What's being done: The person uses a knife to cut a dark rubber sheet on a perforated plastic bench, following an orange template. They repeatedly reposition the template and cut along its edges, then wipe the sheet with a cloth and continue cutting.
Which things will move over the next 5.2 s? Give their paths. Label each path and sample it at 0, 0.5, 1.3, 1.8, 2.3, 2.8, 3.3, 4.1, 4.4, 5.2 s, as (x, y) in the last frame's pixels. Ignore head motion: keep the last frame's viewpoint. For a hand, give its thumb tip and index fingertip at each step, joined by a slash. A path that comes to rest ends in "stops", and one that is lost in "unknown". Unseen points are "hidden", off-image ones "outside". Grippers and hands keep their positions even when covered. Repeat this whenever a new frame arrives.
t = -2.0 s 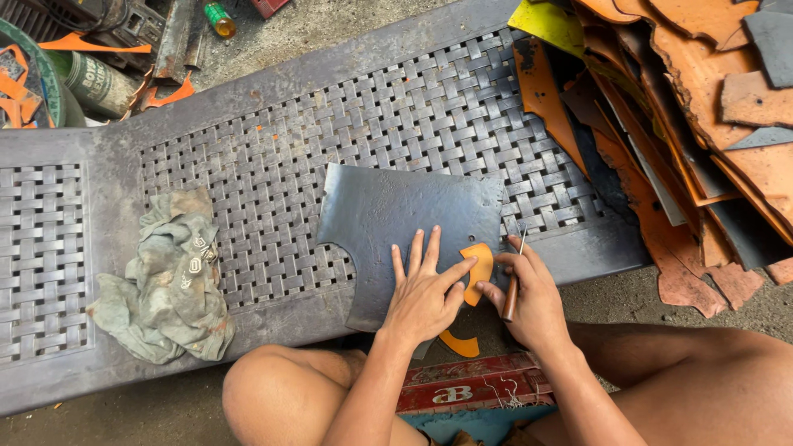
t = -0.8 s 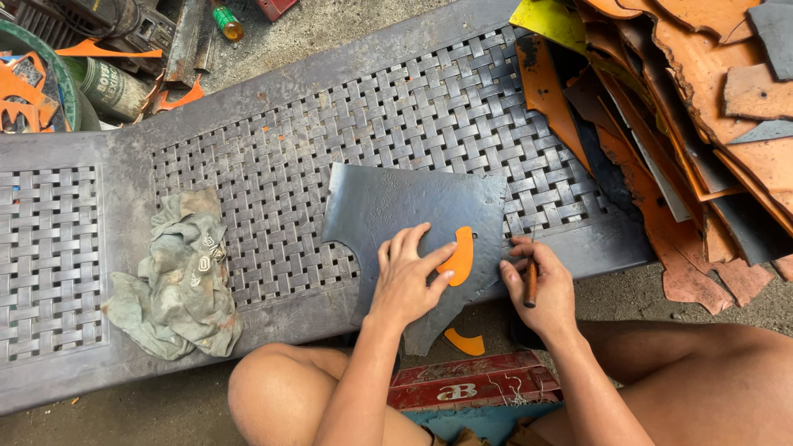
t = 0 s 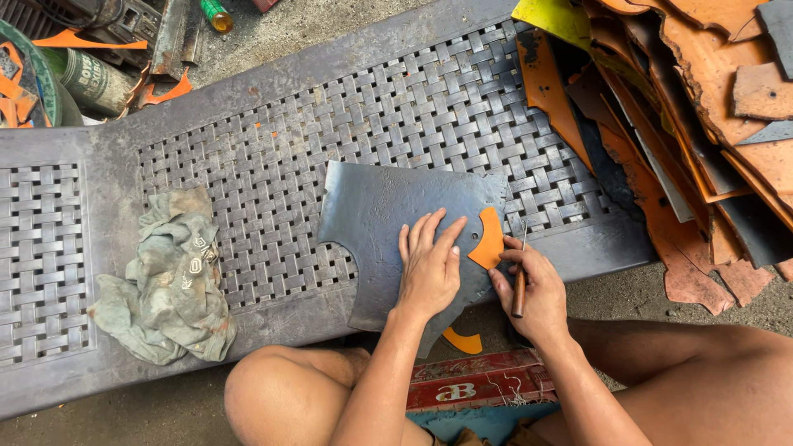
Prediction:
curved orange template: (489, 239) (486, 238) (487, 241) (484, 244) (485, 246) (496, 239) (495, 241) (497, 243) (497, 244) (494, 220)
thin knife with wooden handle: (520, 280) (518, 285) (524, 283) (522, 284) (524, 286) (552, 293) (562, 235) (556, 231) (545, 258) (544, 303)
left hand: (455, 249)/(465, 220) (467, 250)/(484, 224) (464, 251)/(488, 227) (461, 250)/(487, 228) (468, 248)/(488, 229) (481, 247)/(486, 222) (471, 252)/(489, 226) (476, 250)/(490, 224) (482, 248)/(489, 226) (486, 244)/(486, 245)
right hand: (493, 275)/(505, 256) (489, 274)/(501, 261) (492, 273)/(509, 258) (493, 274)/(506, 261) (494, 274)/(507, 263) (526, 251)/(521, 247) (534, 209)/(513, 210) (527, 212)/(519, 224) (521, 240)/(521, 245) (512, 281)/(502, 288)

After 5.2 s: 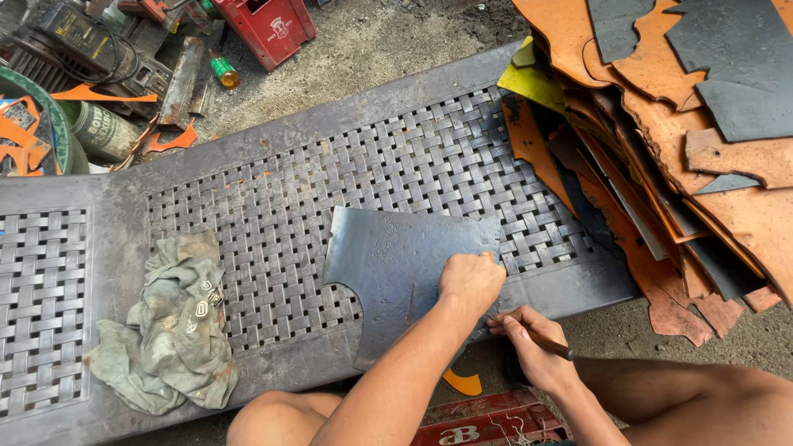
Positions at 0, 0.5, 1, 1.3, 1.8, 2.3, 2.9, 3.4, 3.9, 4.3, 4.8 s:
curved orange template: (488, 259) (489, 277) (490, 295) (491, 299) (490, 305) (482, 288) (477, 293) stops
thin knife with wooden handle: (539, 339) (570, 334) (493, 355) (491, 353) (532, 357) (469, 233) (471, 245) (468, 245) (454, 224) (479, 209) (476, 209)
left hand: (482, 282)/(481, 283) (483, 282)/(483, 283) (474, 284)/(477, 282) (473, 291)/(478, 285) (480, 286)/(482, 286) (498, 294)/(498, 292) (486, 295)/(491, 296) (478, 292)/(486, 296) (482, 291)/(490, 287) (486, 301)/(481, 283) (488, 299)/(482, 280)
right hand: (508, 318)/(498, 324) (530, 303)/(523, 307) (472, 336)/(475, 320) (470, 335)/(471, 322) (512, 318)/(524, 323) (441, 251)/(461, 264) (449, 259)/(461, 271) (447, 263)/(458, 274) (439, 255)/(451, 245) (460, 219)/(471, 231) (461, 224)/(475, 237)

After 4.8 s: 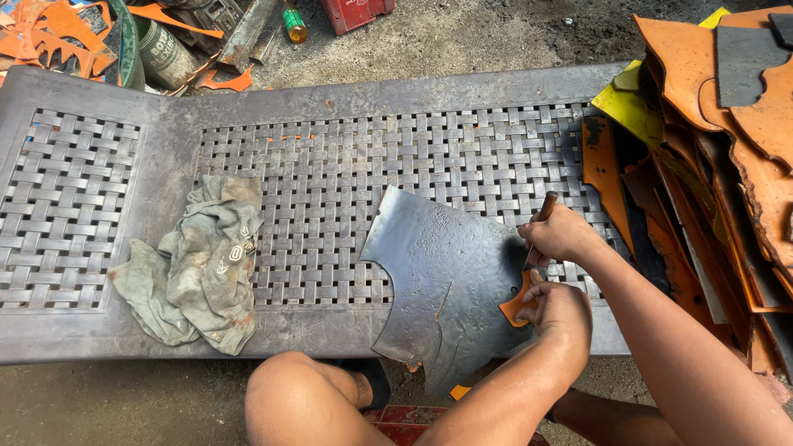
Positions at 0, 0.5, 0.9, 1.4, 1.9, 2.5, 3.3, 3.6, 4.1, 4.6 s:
dark grey rubber sheet: (449, 276) (449, 276) (449, 276) (451, 275) (464, 276) (471, 266) (478, 251) stops
curved orange template: (518, 302) (516, 302) (516, 304) (439, 319) (443, 314) (432, 316) (373, 349) (417, 369) (461, 325) (464, 312)
thin knife with wooden handle: (541, 219) (557, 216) (599, 241) (615, 411) (521, 397) (500, 384) (536, 372) (554, 360) (552, 330) (542, 331)
left hand: (531, 313)/(528, 292) (522, 323)/(519, 302) (542, 311)/(533, 294) (459, 357)/(432, 312) (457, 340)/(436, 309) (441, 337)/(420, 326) (369, 359)/(357, 353) (400, 374)/(397, 366) (444, 338)/(459, 330) (451, 342)/(443, 317)
right hand: (522, 230)/(532, 247) (537, 220)/(541, 239) (567, 238)/(570, 259) (599, 369)/(594, 357) (492, 386)/(512, 367) (464, 391)/(497, 361) (501, 369)/(532, 353) (521, 357)/(545, 341) (525, 329)/(545, 322) (520, 331)/(539, 321)

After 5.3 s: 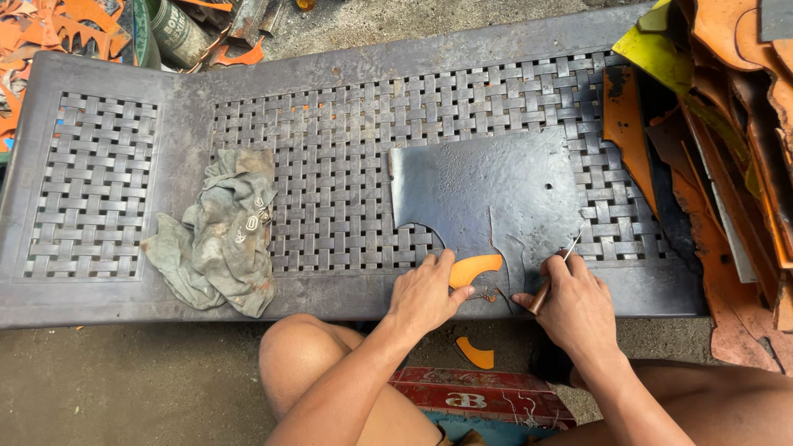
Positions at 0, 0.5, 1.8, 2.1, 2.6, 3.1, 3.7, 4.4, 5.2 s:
dark grey rubber sheet: (487, 211) (491, 209) (466, 207) (461, 203) stops
curved orange template: (473, 268) (477, 264) (498, 272) (502, 268) stops
thin knife with wooden handle: (548, 284) (547, 287) (559, 266) (533, 289) (533, 292) (543, 283) (535, 287) (530, 288) (529, 289)
left hand: (468, 291)/(444, 266) (477, 280)/(459, 255) (443, 290)/(443, 260) (488, 286)/(490, 239) (486, 288)/(490, 246) (485, 288)/(489, 247) (486, 284)/(492, 246) (476, 273)/(499, 257) (482, 282)/(499, 257)
right hand: (515, 298)/(547, 274) (512, 312)/(549, 273) (543, 289)/(554, 262) (512, 294)/(525, 270) (510, 298)/(529, 282) (529, 280)/(536, 273) (516, 283)/(538, 281) (510, 290)/(518, 263) (508, 290)/(527, 279)

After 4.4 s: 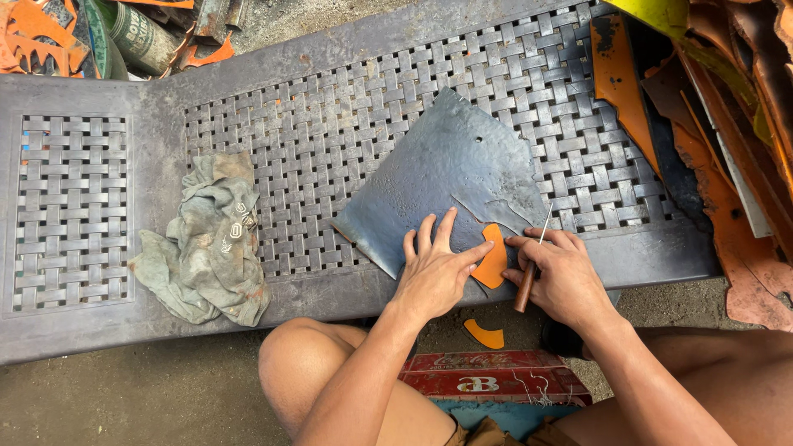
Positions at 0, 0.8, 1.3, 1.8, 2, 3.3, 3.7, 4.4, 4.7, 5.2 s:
thin knife with wooden handle: (528, 276) (527, 277) (528, 277) (528, 276) (528, 277) (548, 259) (530, 275) (528, 273) (528, 271) (546, 260)
left hand: (471, 265)/(493, 246) (477, 274)/(493, 247) (458, 263)/(491, 245) (474, 267)/(490, 246) (475, 270)/(489, 247) (450, 263)/(471, 249) (489, 284)/(488, 241) stops
right hand: (507, 280)/(513, 251) (505, 280)/(524, 266) (506, 280)/(527, 269) (508, 277)/(523, 264) (509, 275)/(527, 268) (523, 253)/(546, 255) (512, 274)/(529, 265) (508, 271)/(518, 250) (508, 269)/(510, 239) (534, 252)/(540, 249)

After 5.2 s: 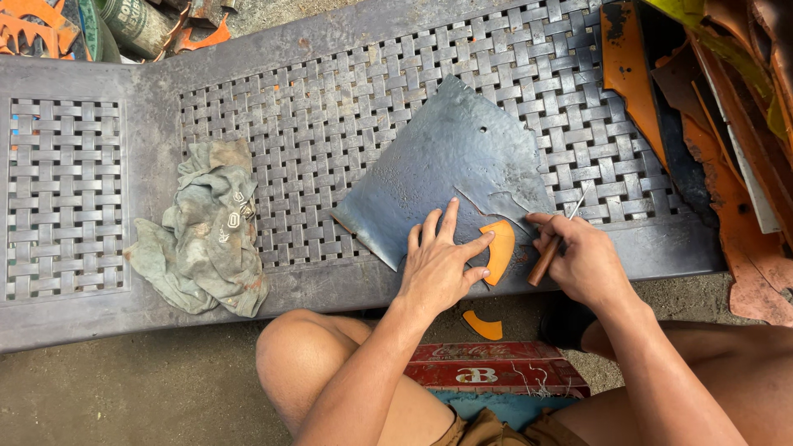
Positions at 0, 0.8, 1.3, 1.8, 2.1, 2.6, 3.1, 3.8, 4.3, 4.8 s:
thin knife with wooden handle: (549, 253) (537, 259) (534, 259) (535, 259) (534, 261) (534, 259) (534, 260) (536, 260) (537, 259) (591, 197)
left hand: (484, 277)/(491, 237) (484, 278)/(489, 238) (485, 275)/(489, 240) (484, 277)/(488, 240) (483, 264)/(489, 239) (485, 275)/(487, 238) (489, 271)/(487, 239) (490, 272)/(488, 237) (472, 264)/(489, 241) (480, 256)/(490, 236)
right hand: (536, 245)/(543, 241) (527, 257)/(526, 246) (520, 255)/(528, 254) (521, 256)/(526, 254) (521, 257)/(523, 251) (521, 257)/(525, 252) (522, 256)/(525, 251) (522, 257)/(526, 254) (518, 256)/(534, 252) (567, 169)/(534, 194)

